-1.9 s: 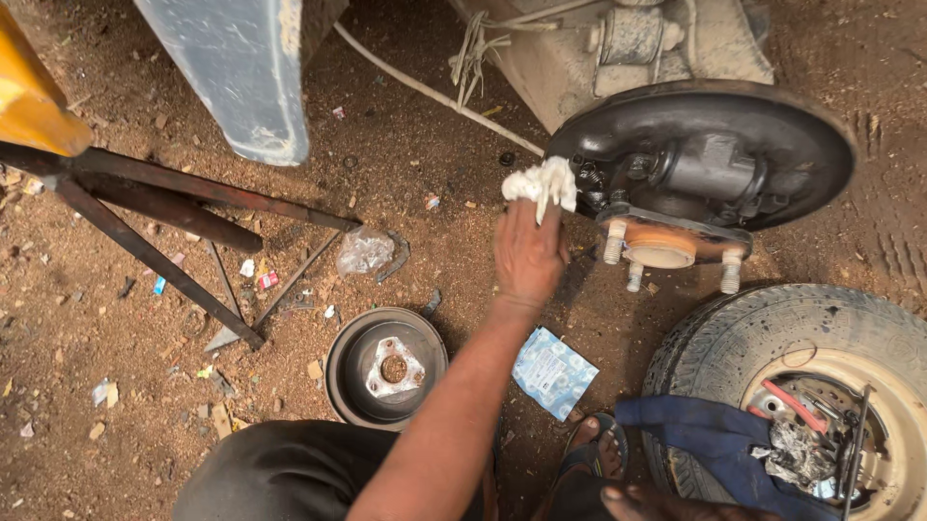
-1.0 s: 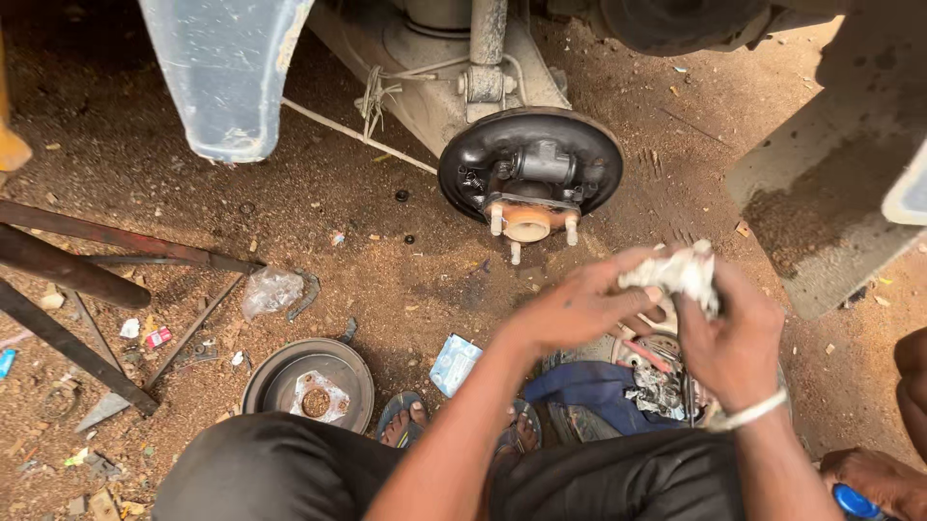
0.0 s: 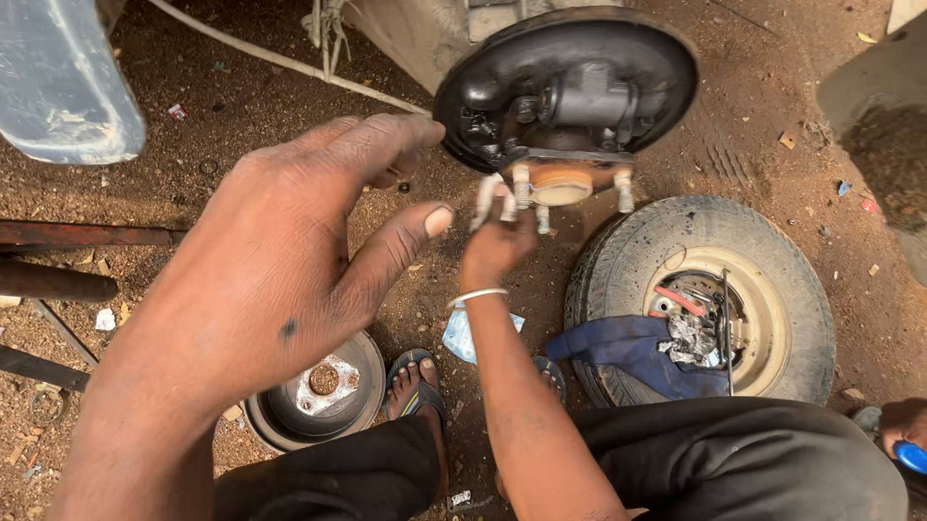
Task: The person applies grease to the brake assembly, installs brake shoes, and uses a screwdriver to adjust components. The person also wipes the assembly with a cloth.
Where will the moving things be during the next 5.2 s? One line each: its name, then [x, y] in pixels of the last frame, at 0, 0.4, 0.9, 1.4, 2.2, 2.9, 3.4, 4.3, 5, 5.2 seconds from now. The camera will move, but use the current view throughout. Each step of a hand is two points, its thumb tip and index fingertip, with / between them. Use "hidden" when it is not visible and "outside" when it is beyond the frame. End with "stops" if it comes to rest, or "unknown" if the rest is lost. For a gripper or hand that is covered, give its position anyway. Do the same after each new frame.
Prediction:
white wiping cloth: [500, 200] [421, 334] [288, 307] [325, 271] [501, 404] [743, 385] stops
brake shoe assembly with springs: [710, 301] [710, 301] [710, 301] [726, 345] [802, 357] outside [448, 230] [366, 261] [365, 248] [360, 256]
left hand: [438, 221]/[433, 128] [467, 328]/[504, 222] [349, 279]/[359, 256] [372, 273]/[372, 240] [591, 349]/[574, 305] unknown
right hand: [500, 193]/[513, 180] [499, 282]/[414, 287] [824, 358]/[811, 359] [724, 379]/[755, 380] [838, 398]/[864, 398] outside [771, 286]/[735, 286] [607, 233]/[616, 224] [583, 238]/[596, 218] [774, 192]/[738, 228]

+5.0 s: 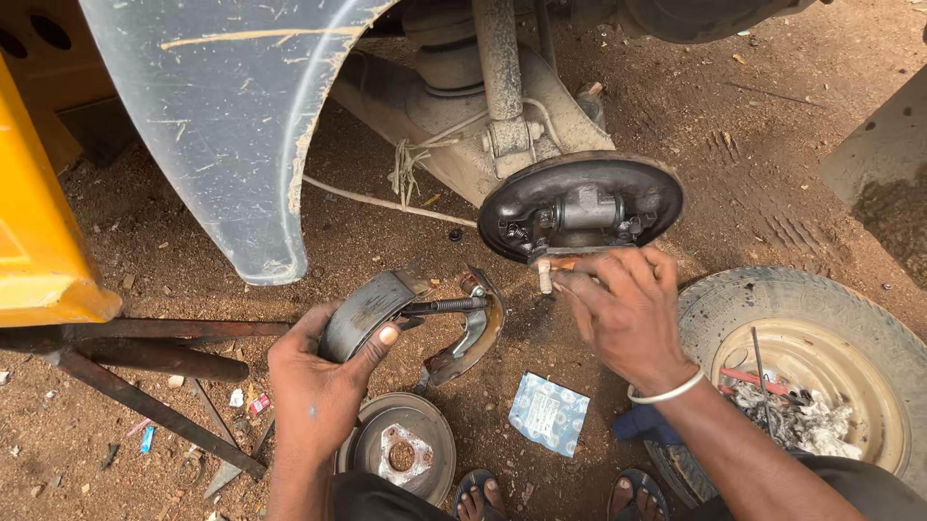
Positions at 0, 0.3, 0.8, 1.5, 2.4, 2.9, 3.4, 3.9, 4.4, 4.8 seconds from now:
brake shoe assembly with springs: [417, 318] [411, 323] [484, 355] [654, 282] [625, 264] [613, 249] [601, 247] [614, 246] [608, 233] [593, 228]
left hand: [396, 329]/[371, 315] [389, 335]/[366, 316] [421, 341]/[419, 321] [563, 272]/[572, 273] [548, 256]/[554, 259] [527, 239]/[543, 242] [529, 232]/[516, 223] [553, 251]/[531, 235] [551, 246]/[531, 224] [537, 239]/[515, 220]
right hand: [566, 296]/[572, 281] [714, 245]/[703, 274] [633, 319]/[653, 349] [704, 290]/[708, 226] [689, 248]/[693, 212] [672, 247]/[678, 211] [671, 248]/[679, 222] [671, 249]/[691, 208] [693, 242]/[714, 191] [686, 249]/[717, 188]

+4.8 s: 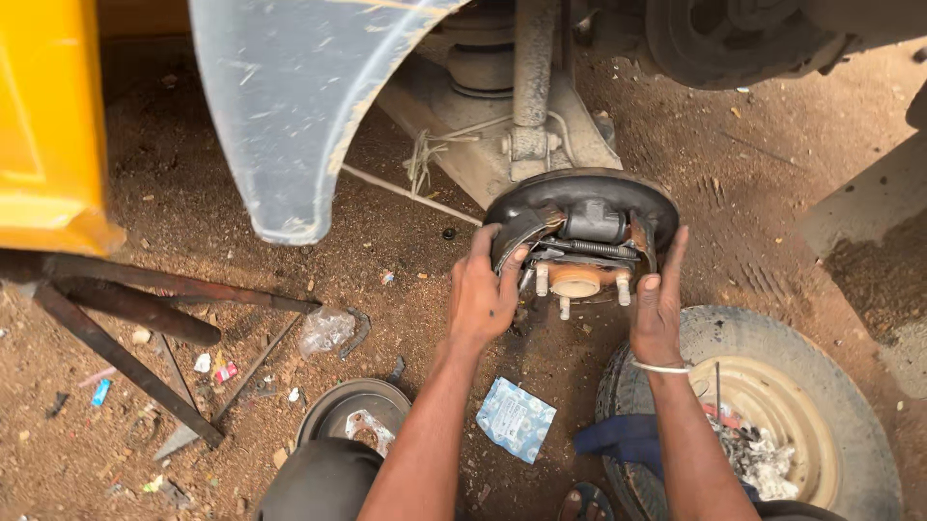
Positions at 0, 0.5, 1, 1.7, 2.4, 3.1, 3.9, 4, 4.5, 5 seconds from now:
brake shoe assembly with springs: [572, 246] [537, 241] [541, 229] [580, 232] [617, 227] [608, 213] [593, 227] [602, 216] [574, 228] [574, 228]
greasy grey-white rag: [736, 449] [736, 449] [736, 449] [736, 449] [736, 449] [736, 449] [736, 449] [736, 449] [736, 449] [747, 433]
left hand: [520, 246]/[502, 226] [515, 245]/[495, 248] [515, 241]/[469, 231] [497, 248]/[485, 238] [526, 256]/[551, 289] [525, 251]/[554, 285] [523, 254]/[551, 274] [518, 257]/[547, 271] [476, 272]/[497, 287] [432, 291]/[436, 284]
right hand: [653, 277]/[686, 229] [527, 261]/[537, 207] [516, 263]/[548, 218] [629, 298]/[650, 293] [632, 303]/[631, 300] [661, 295]/[668, 304] [584, 174]/[594, 221] [735, 206]/[703, 246] [812, 490]/[802, 490] [777, 447]/[774, 432]

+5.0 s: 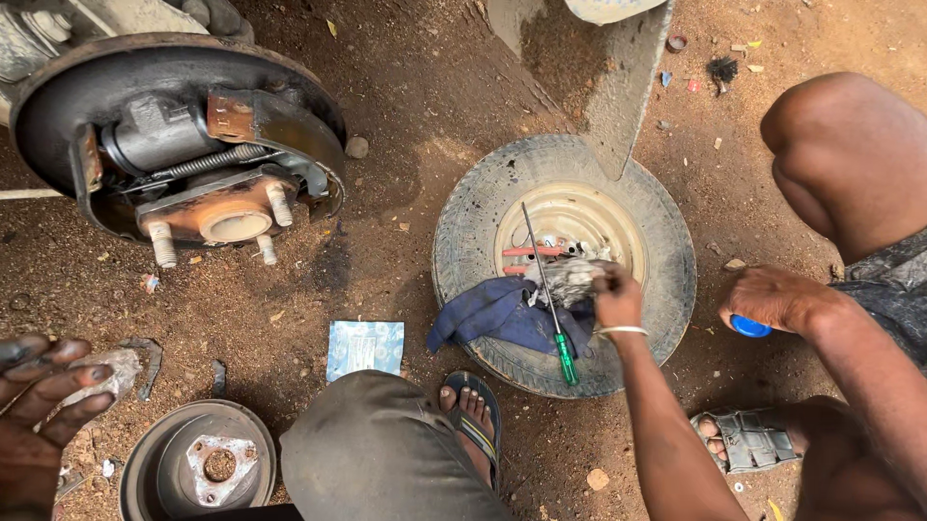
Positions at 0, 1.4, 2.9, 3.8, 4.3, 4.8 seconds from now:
greasy grey-white rag: [572, 279] [614, 345] [617, 333] [637, 399] [503, 425] [300, 465]
left hand: [8, 369]/[42, 342] [35, 407]/[69, 399] [49, 374]/[97, 377] [90, 458]/[150, 425] outside outside
right hand: [596, 282]/[592, 269] [620, 330]/[614, 323] [529, 289]/[533, 274] [631, 412]/[611, 361] [287, 500]/[227, 477] outside

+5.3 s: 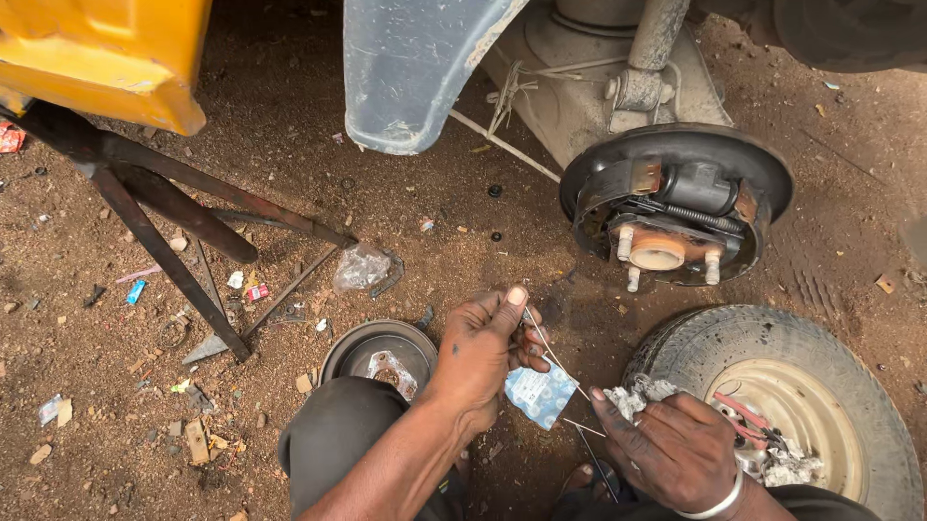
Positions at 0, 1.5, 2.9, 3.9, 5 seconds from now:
brake shoe assembly with springs: [671, 214] [671, 214] [671, 214] [667, 192] [686, 185]
greasy grey-white rag: [637, 398] [588, 396] [659, 404] [659, 344] hidden
thin copper wire: [558, 365] [537, 323] [626, 285] [627, 268] [589, 263]
left hand: [518, 287]/[534, 318] [550, 340]/[578, 361] [649, 320]/[663, 330] [613, 210]/[609, 210] [629, 204]/[647, 200]
right hand: [611, 421]/[596, 391] [613, 423]/[598, 389] [652, 393]/[668, 350] [634, 327]/[647, 327] [568, 283]/[574, 287]

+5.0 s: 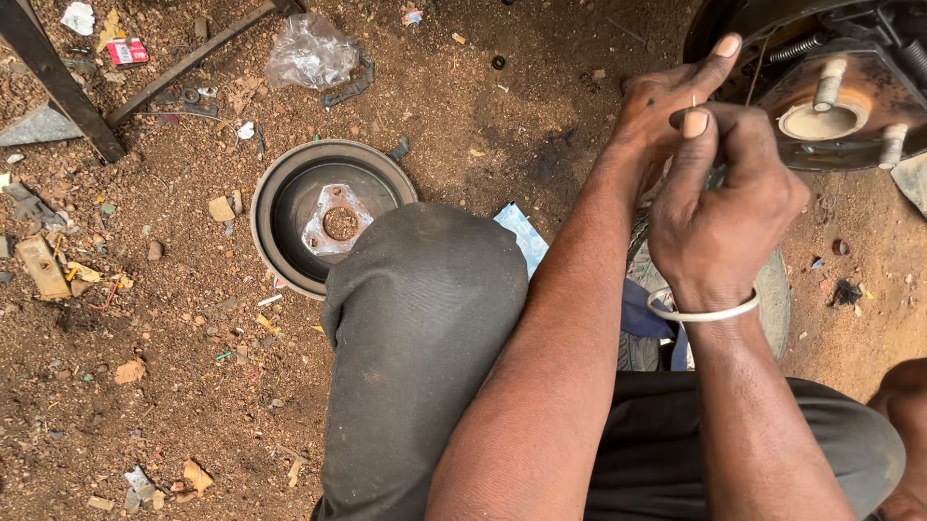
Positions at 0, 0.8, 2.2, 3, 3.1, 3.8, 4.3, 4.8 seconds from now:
brake shoe assembly with springs: [811, 43] [828, 39] [833, 40] [809, 50] [810, 59] [820, 46] [816, 43] [822, 50]
thin copper wire: [753, 87] [766, 83] hidden [750, 99] [748, 105] [784, 82] [770, 82] [756, 91]
left hand: [731, 52]/[720, 68] [741, 49]/[737, 68] [730, 79]/[731, 104] [740, 70]/[720, 103] [743, 72]/[731, 113] [731, 86]/[711, 111] [740, 66]/[710, 94] [738, 79]/[730, 125]
right hand: [703, 116]/[694, 129] [668, 111]/[685, 132] [663, 84]/[679, 89] [680, 175]/[692, 175] [657, 173]/[673, 175] [834, 47]/[792, 92] [737, 155]/[728, 166] [647, 152]/[667, 149]

